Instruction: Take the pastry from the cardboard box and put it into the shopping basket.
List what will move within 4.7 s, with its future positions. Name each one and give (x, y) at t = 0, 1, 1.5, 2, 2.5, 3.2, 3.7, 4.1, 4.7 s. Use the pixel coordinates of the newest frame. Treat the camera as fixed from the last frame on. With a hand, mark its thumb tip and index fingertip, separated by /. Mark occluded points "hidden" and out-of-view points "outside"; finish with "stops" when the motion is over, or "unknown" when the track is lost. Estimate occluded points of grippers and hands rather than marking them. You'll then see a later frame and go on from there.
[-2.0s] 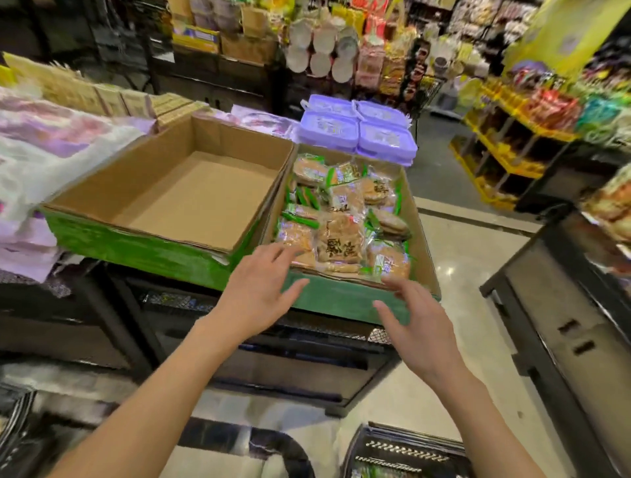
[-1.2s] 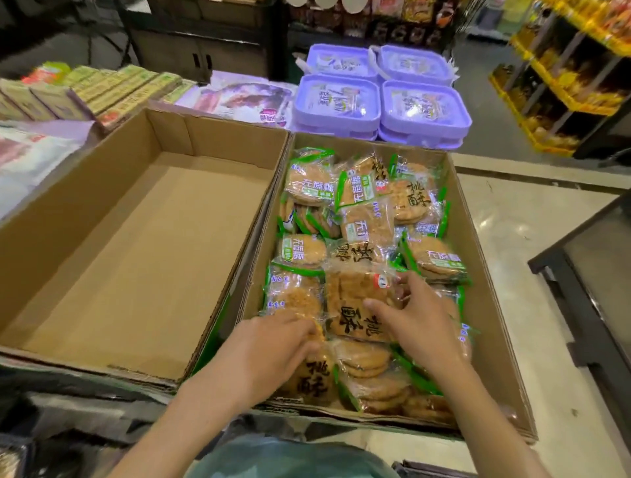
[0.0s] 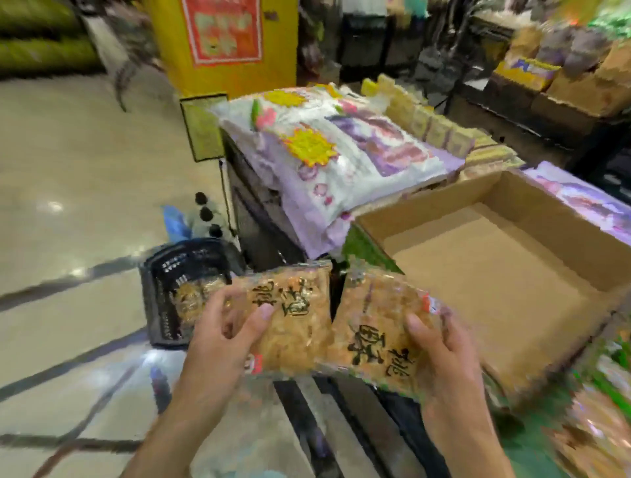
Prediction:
clear pastry packet with black characters: (383, 330) (54, 188) (150, 196) (169, 262) (185, 297) (187, 296) (184, 295) (188, 283) (185, 281)
clear pastry packet with black characters: (284, 317) outside (131, 173) (194, 243) (211, 280) (212, 284) (213, 284) (210, 277) (210, 277)
left hand: (269, 306)/(263, 295) outside (132, 165)/(134, 165) (197, 241)/(202, 240) (216, 278)/(226, 281) (198, 290)/(228, 282) (202, 288)/(228, 280) (192, 259)/(206, 256) (177, 258)/(189, 255)
right hand: (402, 330)/(402, 304) (57, 180)/(74, 176) (155, 199)/(170, 205) (170, 263)/(179, 267) (186, 298)/(196, 301) (188, 295)/(199, 300) (185, 297)/(194, 300) (190, 285)/(199, 289) (190, 288)/(196, 283)

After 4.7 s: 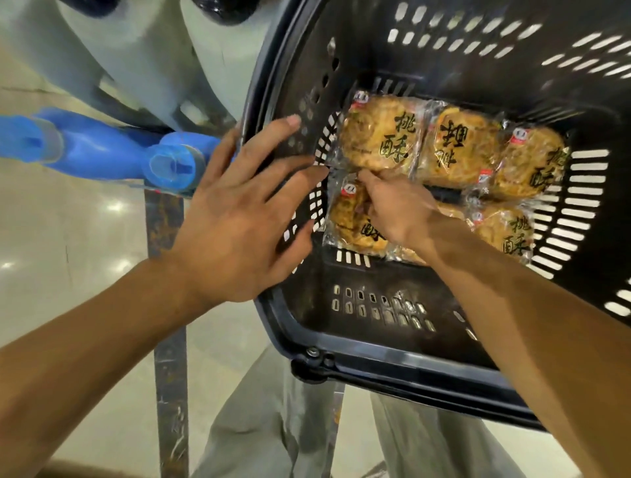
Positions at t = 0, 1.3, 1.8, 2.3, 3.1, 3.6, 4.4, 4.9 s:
clear pastry packet with black characters: (359, 217) (373, 236) hidden hidden hidden hidden hidden hidden
left hand: (308, 218)/(309, 167) (307, 233)/(304, 170) unknown
right hand: (374, 208)/(360, 184) (396, 197)/(403, 119) unknown

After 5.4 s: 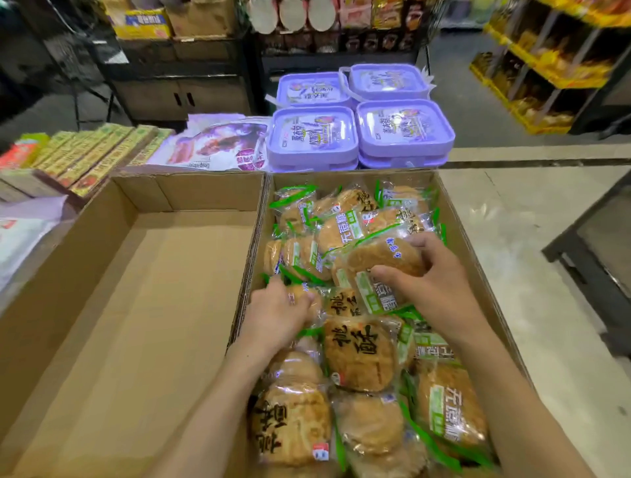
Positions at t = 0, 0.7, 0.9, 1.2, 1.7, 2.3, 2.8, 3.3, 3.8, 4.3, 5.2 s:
green-edged pastry packet: (380, 268) (394, 285) (392, 287) (446, 330) hidden hidden outside outside outside outside outside
green-edged pastry packet: (301, 298) (302, 297) (296, 302) (284, 295) outside hidden outside outside outside outside outside
left hand: (311, 290)/(284, 288) (316, 290)/(296, 289) (304, 311)/(276, 288) (283, 315)/(260, 280) outside unknown
right hand: (371, 270)/(393, 251) (384, 282)/(396, 266) (388, 283)/(399, 267) (431, 315)/(449, 303) unknown

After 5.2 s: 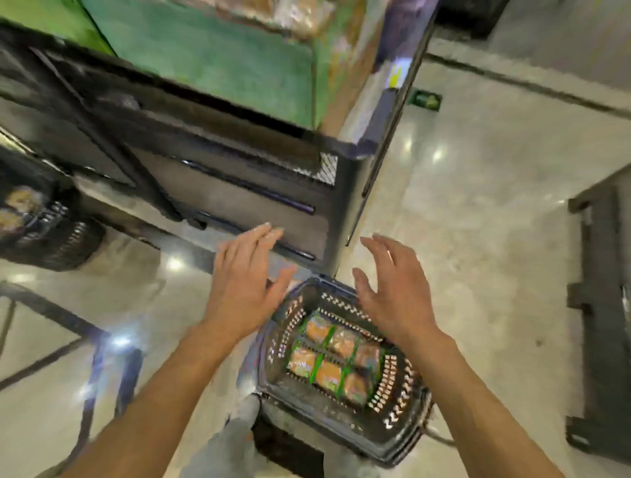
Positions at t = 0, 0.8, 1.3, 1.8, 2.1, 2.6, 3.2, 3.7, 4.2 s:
left hand: (291, 263)/(277, 233) outside outside outside outside outside outside outside outside
right hand: (358, 270)/(366, 243) outside outside outside outside outside outside outside outside

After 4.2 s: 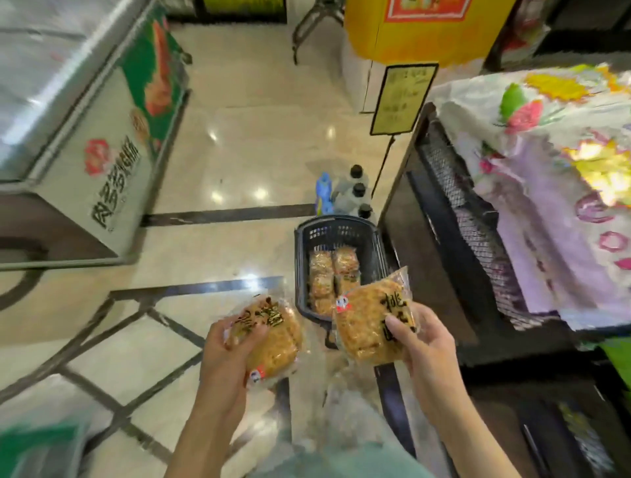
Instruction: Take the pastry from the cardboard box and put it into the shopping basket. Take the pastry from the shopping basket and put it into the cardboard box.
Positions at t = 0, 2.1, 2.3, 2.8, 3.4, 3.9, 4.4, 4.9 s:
clear pastry packet with black characters: (373, 320) (350, 282) (351, 283) (354, 276) stops
clear pastry packet with black characters: (264, 337) (321, 280) (322, 280) hidden hidden hidden hidden hidden
left hand: (267, 328)/(251, 313) (322, 273)/(333, 277) (318, 271)/(335, 271) (355, 245)/(378, 246) (616, 473)/outside outside outside outside
right hand: (387, 324)/(389, 306) (351, 286)/(354, 293) (353, 288)/(352, 298) (381, 269)/(393, 275) outside outside outside outside

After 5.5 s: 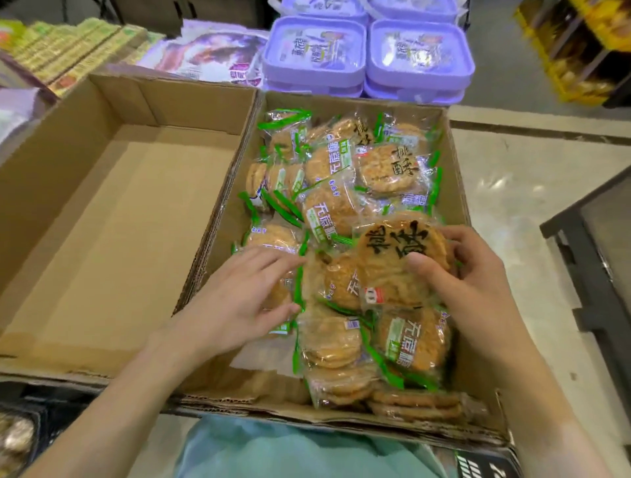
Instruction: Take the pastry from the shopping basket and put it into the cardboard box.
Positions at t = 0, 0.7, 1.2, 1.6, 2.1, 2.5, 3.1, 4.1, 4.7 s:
clear pastry packet with black characters: (399, 262) (439, 277) (457, 262) (265, 279) outside outside outside hidden hidden
green-edged Taosu pastry packet: (328, 337) (344, 327) (325, 290) (91, 332) outside outside outside outside outside
left hand: (301, 305)/(304, 262) (350, 321)/(354, 310) (338, 298)/(323, 271) (61, 323)/(60, 307) outside outside outside outside outside
right hand: (410, 258)/(420, 237) (446, 272)/(461, 260) (482, 258)/(486, 250) (303, 264)/(320, 238) outside outside outside outside outside

